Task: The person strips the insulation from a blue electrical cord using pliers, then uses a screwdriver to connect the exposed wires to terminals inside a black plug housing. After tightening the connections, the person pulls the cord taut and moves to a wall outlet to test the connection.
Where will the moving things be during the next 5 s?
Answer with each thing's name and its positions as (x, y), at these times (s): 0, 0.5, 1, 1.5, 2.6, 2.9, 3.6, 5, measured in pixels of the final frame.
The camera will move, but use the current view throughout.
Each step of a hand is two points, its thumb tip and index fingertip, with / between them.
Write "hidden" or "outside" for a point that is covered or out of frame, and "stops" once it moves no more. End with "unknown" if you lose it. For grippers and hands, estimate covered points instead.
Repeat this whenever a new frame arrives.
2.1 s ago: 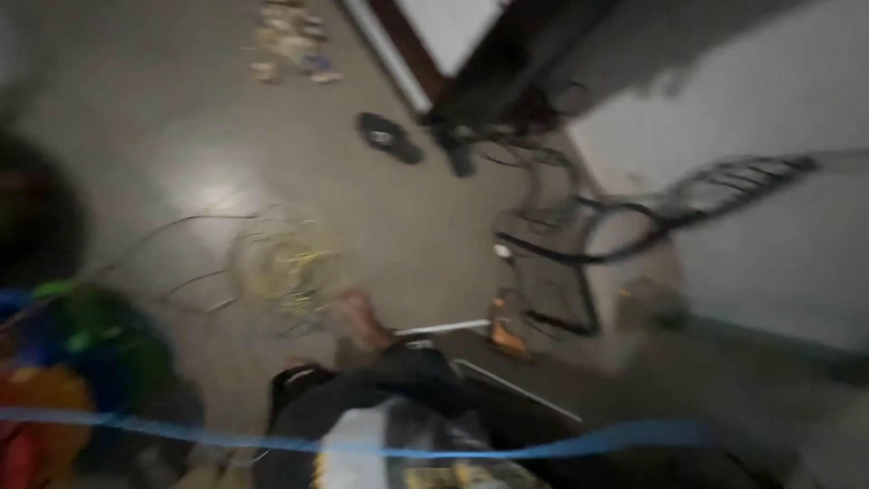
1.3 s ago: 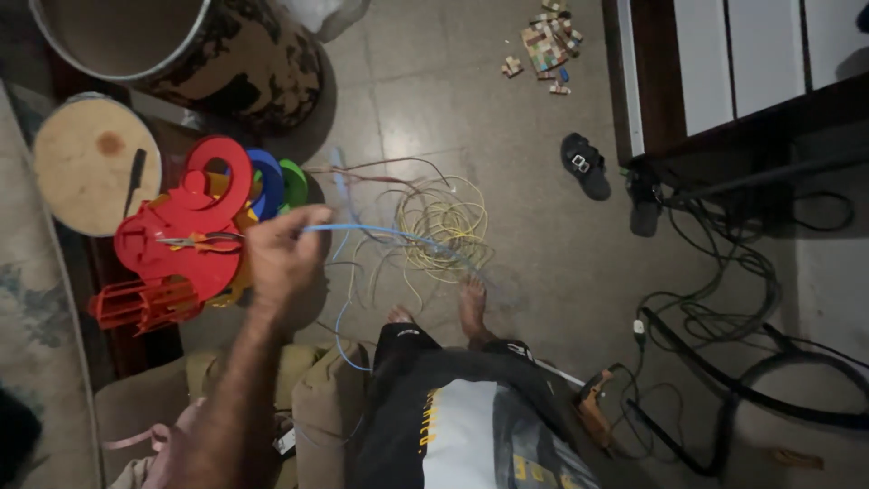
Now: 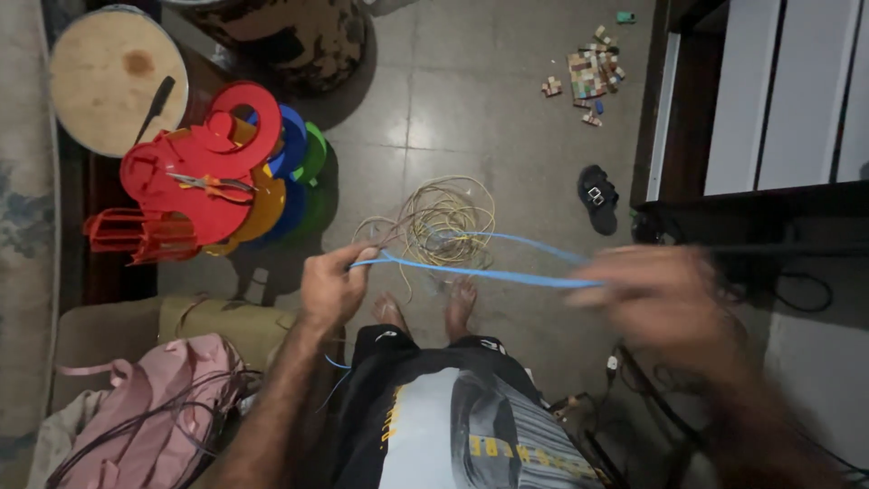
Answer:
blue electrical wire: (468, 270) (313, 276) (289, 269) (326, 313) (343, 359) (348, 362) (316, 411) (262, 420)
reddish-brown electrical wire: (401, 227) (311, 252) (281, 255) (319, 272) (343, 315) (349, 327) (344, 338) (354, 338)
left hand: (368, 253)/(374, 247) (278, 285)/(282, 279) (262, 292)/(268, 285) (299, 312)/(312, 301) (325, 357)/(335, 352) (326, 359)/(334, 352) (295, 412)/(294, 397) (225, 452)/(232, 446)

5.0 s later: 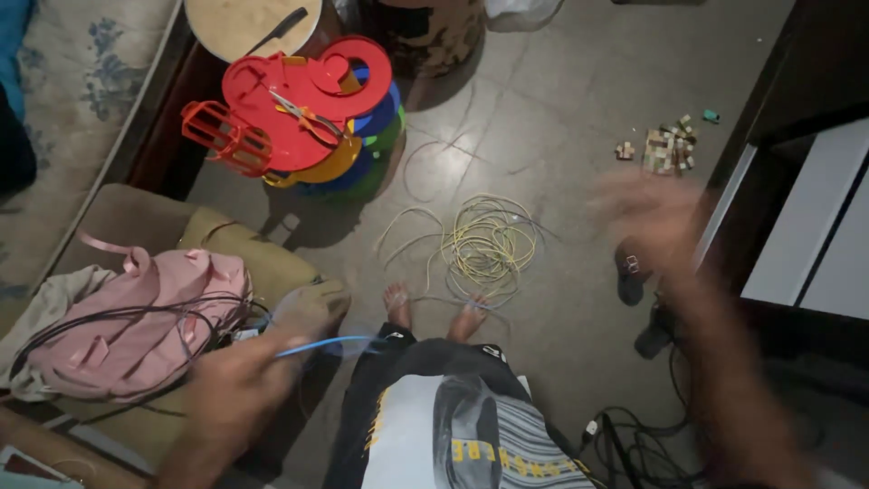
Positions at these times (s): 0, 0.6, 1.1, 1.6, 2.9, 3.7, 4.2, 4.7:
blue electrical wire: (326, 342) (324, 322) (454, 379) (430, 325) hidden (454, 303) (408, 308) (258, 401)
reddish-brown electrical wire: (434, 299) (331, 312) (334, 391) (434, 343) (510, 361) (452, 364) (447, 309) (596, 132)
left hand: (286, 359)/(291, 356) (114, 386)/(132, 348) (76, 353)/(74, 341) (402, 331)/(408, 326) (131, 289)/(132, 302) (436, 359)/(414, 366) (163, 313)/(142, 336) (163, 328)/(148, 331)
right hand: (582, 244)/(569, 234) (526, 307)/(517, 305) (754, 317)/(758, 309) (476, 354)/(466, 349) outside/(868, 320) (459, 373)/(482, 369) (659, 310)/(655, 315) (866, 191)/outside

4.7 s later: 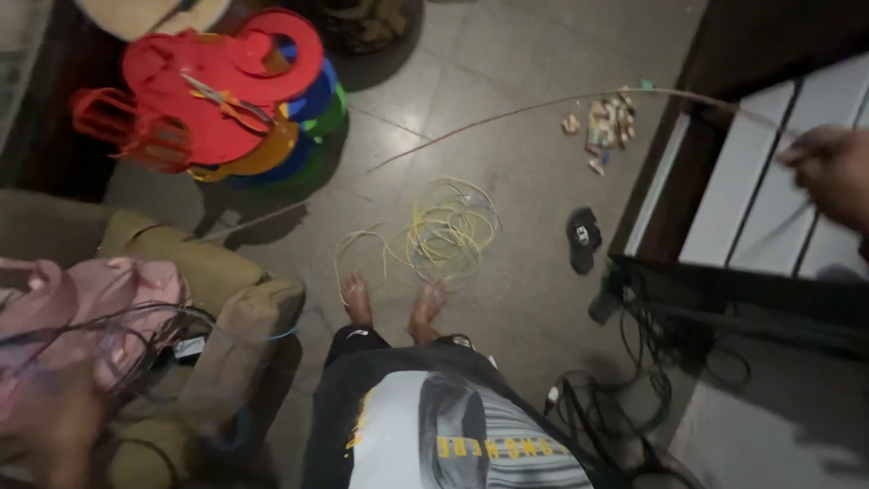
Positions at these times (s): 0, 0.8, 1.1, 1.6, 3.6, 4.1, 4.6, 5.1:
blue electrical wire: (217, 414) (304, 282) (280, 304) (329, 347) hidden hidden hidden hidden
reddish-brown electrical wire: (543, 106) (430, 185) (345, 198) (294, 244) hidden hidden hidden hidden
left hand: (95, 352)/(76, 357) (321, 305)/(320, 311) (288, 315)/(296, 341) (357, 355)/(373, 369) unknown
right hand: (787, 150)/(802, 165) (462, 218)/(476, 218) (390, 209)/(398, 203) (333, 235)/(333, 228) unknown

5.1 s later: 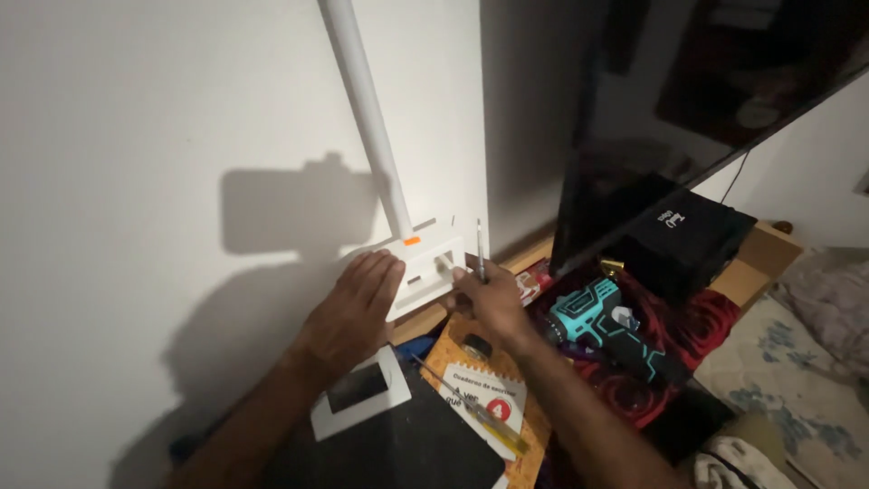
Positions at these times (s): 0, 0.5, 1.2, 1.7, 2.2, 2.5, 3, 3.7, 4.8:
dark-handled screwdriver: (481, 265) (472, 250) (476, 256) (477, 253) (493, 301) (469, 290) (459, 274) (463, 273) (452, 270)
left hand: (404, 312)/(404, 268) (376, 292)/(383, 250) (376, 286)/(385, 251) (373, 284)/(380, 245) (380, 283)/(381, 246) (390, 285)/(378, 248) (368, 280)/(378, 249) (359, 270)/(374, 253) (363, 265)/(373, 254)
right hand: (453, 272)/(461, 261) (448, 256)/(452, 247) (454, 258)/(458, 249) (442, 260)/(452, 249) (483, 315)/(480, 299) (463, 303)/(462, 282) (460, 292)/(450, 275) (470, 299)/(453, 261) (460, 277)/(450, 268)

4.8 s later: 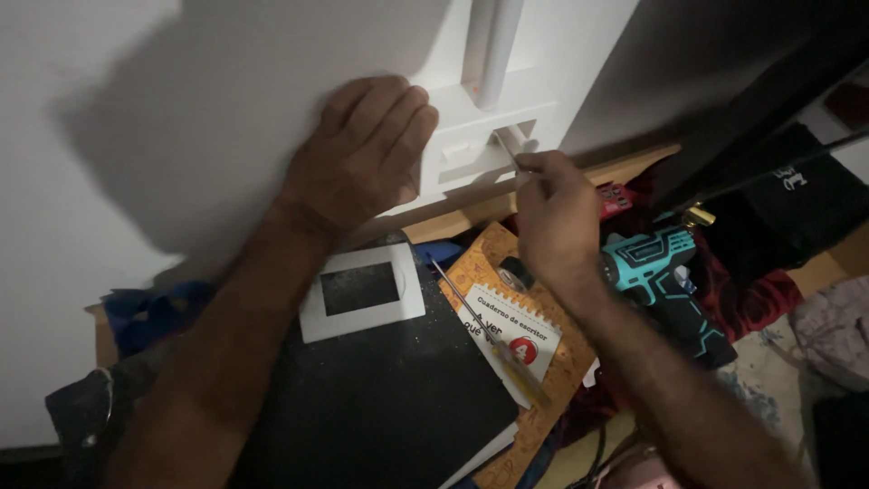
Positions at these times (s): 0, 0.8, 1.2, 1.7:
dark-handled screwdriver: (519, 166) (525, 161) (517, 157) (543, 208)
left hand: (409, 127)/(431, 112) (407, 125)/(437, 108) (409, 124)/(434, 112) (458, 152)/(447, 110)
right hand: (529, 179)/(514, 161) (533, 176)/(521, 159) (516, 192)/(514, 156) (553, 222)/(548, 215)

